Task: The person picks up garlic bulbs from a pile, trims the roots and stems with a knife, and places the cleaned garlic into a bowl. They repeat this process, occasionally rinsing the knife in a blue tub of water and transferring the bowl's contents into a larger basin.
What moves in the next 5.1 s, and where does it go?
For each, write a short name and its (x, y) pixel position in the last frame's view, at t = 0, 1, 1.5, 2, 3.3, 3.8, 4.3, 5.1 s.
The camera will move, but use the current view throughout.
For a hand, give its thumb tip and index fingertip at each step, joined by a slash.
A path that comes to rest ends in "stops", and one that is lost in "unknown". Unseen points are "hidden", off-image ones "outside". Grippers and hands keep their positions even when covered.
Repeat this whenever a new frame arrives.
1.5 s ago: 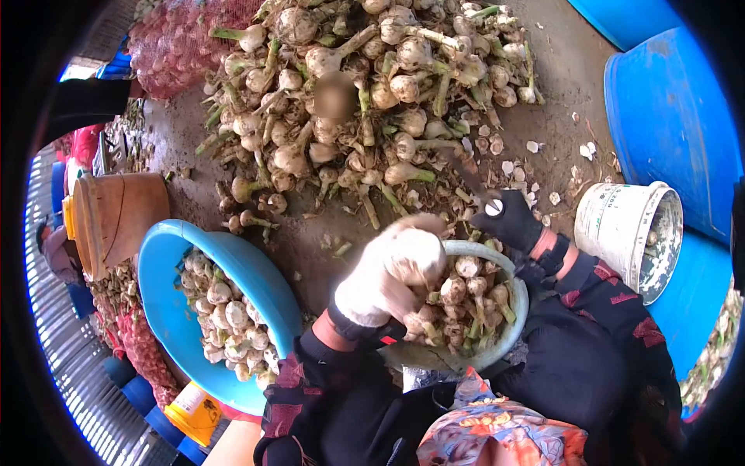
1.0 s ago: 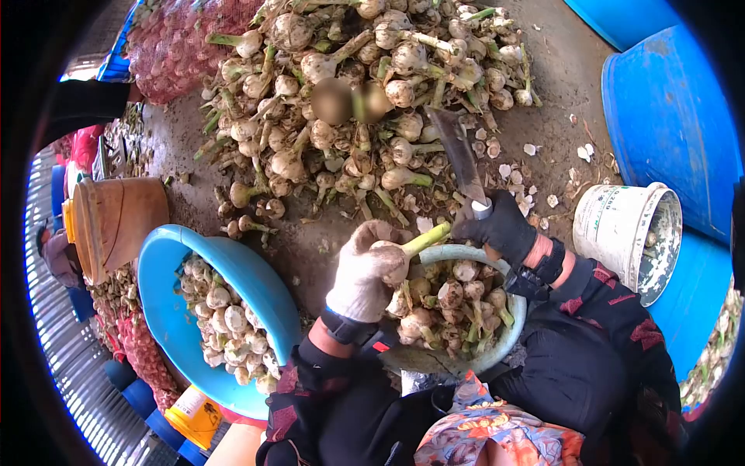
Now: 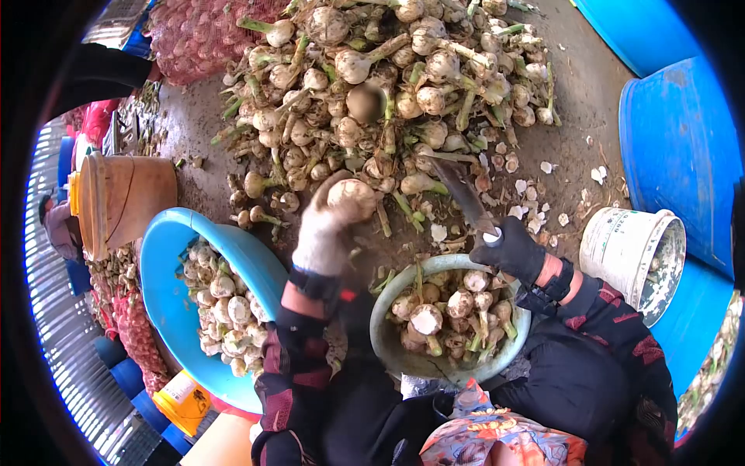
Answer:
broad steel knife: (463, 196) (413, 302) (476, 208) (474, 182) (459, 233) (405, 276) (429, 244) (473, 191)
large garlic bulb: (352, 200) (419, 257) (443, 283) (409, 259) hidden hidden hidden hidden
garlic bulb with stem: hidden hidden hidden hidden (327, 195) (405, 245) (440, 320) (400, 248)
left hand: (359, 207)/(347, 170) (437, 276)/(421, 231) (447, 301)/(458, 258) (418, 266)/(412, 230) (341, 223)/(334, 205) (427, 294)/(418, 236) (444, 344)/(463, 310) (398, 252)/(423, 217)
right hand: (473, 256)/(480, 250) (468, 285)/(468, 272) (483, 240)/(487, 229) (461, 258)/(470, 242) (463, 260)/(469, 249) (460, 276)/(460, 257) (469, 255)/(466, 244) (460, 275)/(458, 253)

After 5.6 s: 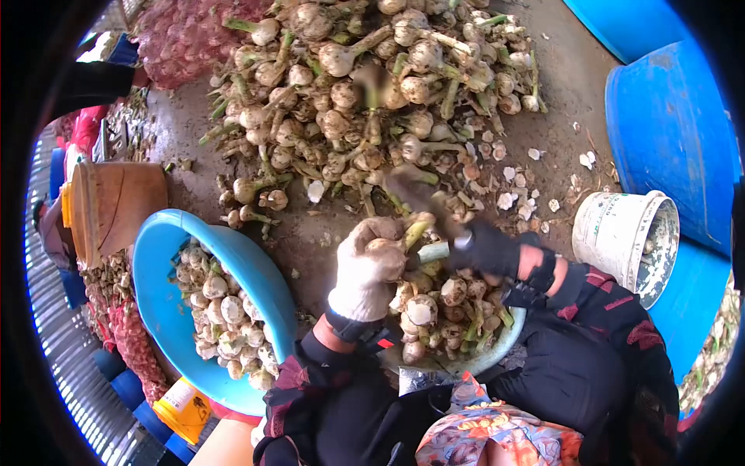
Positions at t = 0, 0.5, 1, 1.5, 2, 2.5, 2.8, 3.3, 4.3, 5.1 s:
broad steel knife: (425, 204) (435, 197) (422, 219) (410, 284) (432, 219) (473, 148) (453, 166) (442, 210) (472, 187) (449, 209)
garlic bulb with pale stem: (277, 199) (311, 198) (350, 197) (414, 238) (437, 289) (459, 227) (422, 235) (446, 291) hidden hidden
left hand: (397, 249)/(393, 236) (293, 191)/(285, 181) (362, 190)/(352, 183) (422, 251)/(424, 235) (449, 308)/(441, 289) (446, 268)/(429, 207) (418, 225)/(425, 213) (425, 294)/(429, 251) (262, 183)/(250, 192) (329, 232)/(324, 219)
right hand: (450, 262)/(453, 250) (449, 254)/(457, 242) (460, 249)/(461, 235) (463, 266)/(460, 252) (468, 235)/(470, 229) (458, 223)/(463, 219) (446, 228)/(455, 229) (469, 248)/(471, 239) (492, 234)/(497, 229) (476, 256)/(479, 246)

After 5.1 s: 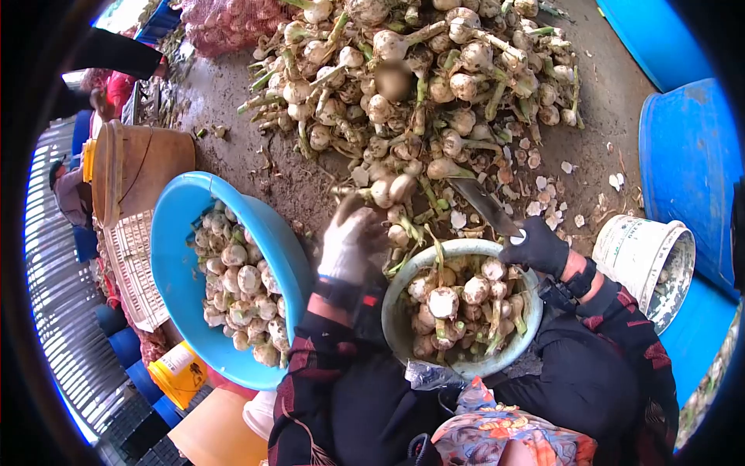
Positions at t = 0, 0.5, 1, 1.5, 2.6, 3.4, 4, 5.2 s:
broad steel knife: (483, 207) (498, 210) (510, 208) (514, 204) (446, 270) (520, 197) (538, 164) (481, 212)
garlic bulb with thick stem: hidden hidden (402, 174) hidden (432, 224) (456, 247) (438, 277) (478, 333)
left hand: (362, 213)/(358, 200) (412, 226)/(391, 225) (446, 207)/(440, 168) (367, 201)/(360, 174) (446, 255)/(430, 198) (494, 275)/(496, 241) (464, 259)/(464, 246) (395, 230)/(387, 213)
right hand: (504, 257)/(507, 247) (508, 264)/(511, 253) (517, 262)/(521, 254) (519, 250)/(527, 245) (493, 272)/(498, 247) (522, 221)/(528, 217) (512, 237)/(520, 218) (497, 255)/(502, 245)

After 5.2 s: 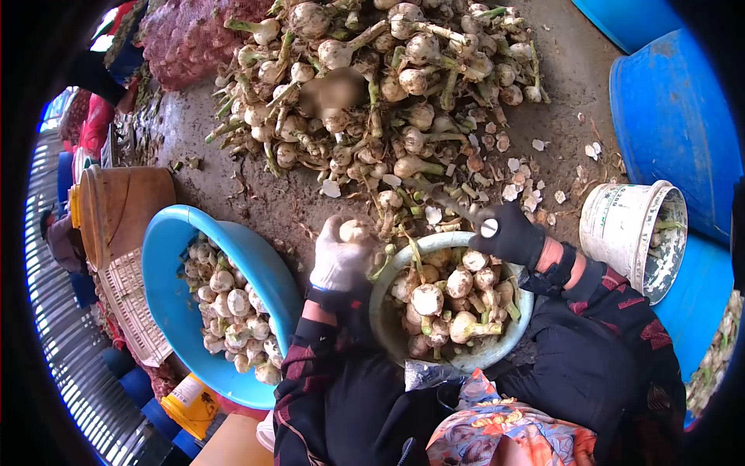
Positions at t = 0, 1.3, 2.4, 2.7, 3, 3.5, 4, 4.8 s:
broad steel knife: (448, 204) (484, 152) (457, 194) (439, 222) (423, 260) (470, 173) (493, 144) (469, 190)
garlic bulb with stem: (354, 233) (466, 232) hidden hidden hidden hidden hidden hidden
garlic bulb with stem: hidden (393, 199) (390, 201) (392, 198) (422, 221) (437, 245) (478, 226) hidden
left hand: (367, 235)/(357, 220) (466, 268)/(448, 215) (396, 214)/(375, 193) (402, 203)/(394, 182) (433, 245)/(434, 217) (456, 277)/(455, 249) (467, 238)/(458, 206) (390, 185)/(365, 162)
right hand: (471, 245)/(476, 234) (474, 226)/(481, 221) (478, 235)/(485, 224) (473, 233)/(480, 226) (470, 250)/(472, 231) (485, 215)/(490, 207) (481, 208)/(476, 210) (491, 230)/(498, 222)

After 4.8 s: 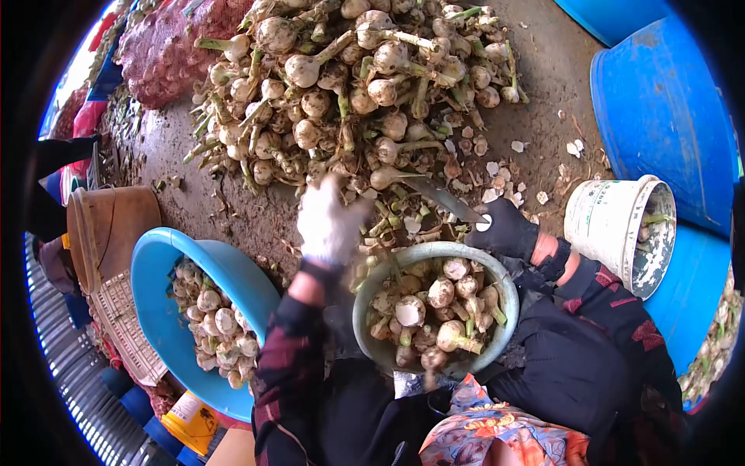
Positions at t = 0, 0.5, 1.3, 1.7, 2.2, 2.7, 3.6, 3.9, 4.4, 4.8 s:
broad steel knife: (445, 200) (438, 194) (437, 200) (390, 278) (450, 192) (460, 157) (421, 205) (423, 207) (394, 265) (406, 265)
garlic bulb with stem: hidden hidden (335, 189) (388, 242) (409, 262) (448, 235) hidden hidden hidden hidden
small garlic bulb: hidden hidden (357, 212) (357, 212) (357, 212) (357, 212) (350, 209) (358, 207) (388, 241) (384, 235)
left hand: (363, 200)/(337, 178) (363, 220)/(348, 202) (339, 200)/(328, 182) (402, 275)/(393, 228) (434, 291)/(420, 276) (436, 256)/(431, 219) (353, 210)/(352, 210) (358, 219)/(355, 203) (406, 268)/(387, 228) (412, 284)/(412, 279)
right hand: (469, 239)/(476, 231) (462, 237)/(467, 227) (461, 238)/(469, 231) (440, 265)/(445, 245) (460, 225)/(468, 218) (447, 223)/(446, 226) (447, 248)/(460, 240) (450, 244)/(460, 237) (443, 263)/(443, 247) (438, 252)/(444, 241)

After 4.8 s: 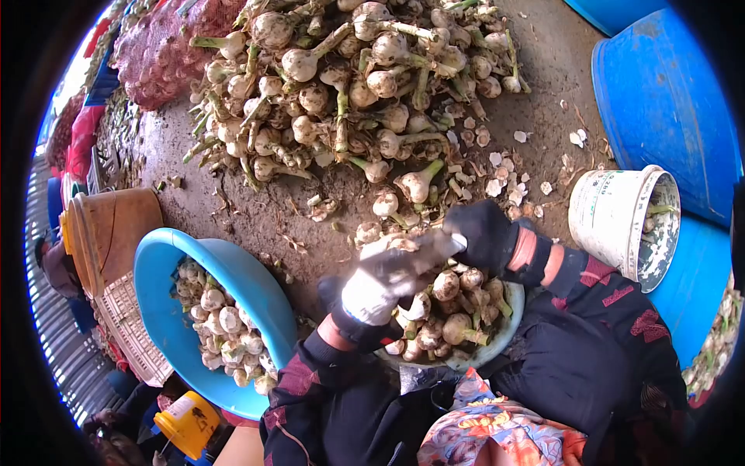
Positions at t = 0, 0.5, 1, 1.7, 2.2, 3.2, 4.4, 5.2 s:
broad steel knife: (410, 259) (424, 179) (413, 214) (429, 192) (388, 279) (464, 198) (418, 233) (455, 183)
small garlic bulb: (387, 229) (380, 220) (363, 240) hidden hidden hidden hidden hidden
garlic bulb with stem: (368, 234) hidden hidden (364, 224) (391, 241) (394, 275) (383, 279) hidden
left hand: (416, 278)/(417, 273) (352, 204)/(387, 191) (381, 233)/(363, 229) (371, 228)/(361, 216) (401, 247)/(401, 224) (421, 313)/(420, 275) (404, 280)/(397, 265) (396, 204)/(375, 189)
right hand: (443, 245)/(448, 234) (426, 256)/(440, 242) (437, 263)/(439, 243) (449, 243)/(457, 235) (443, 254)/(444, 240) (474, 221)/(475, 216) (457, 273)/(459, 263) (468, 235)/(473, 226)

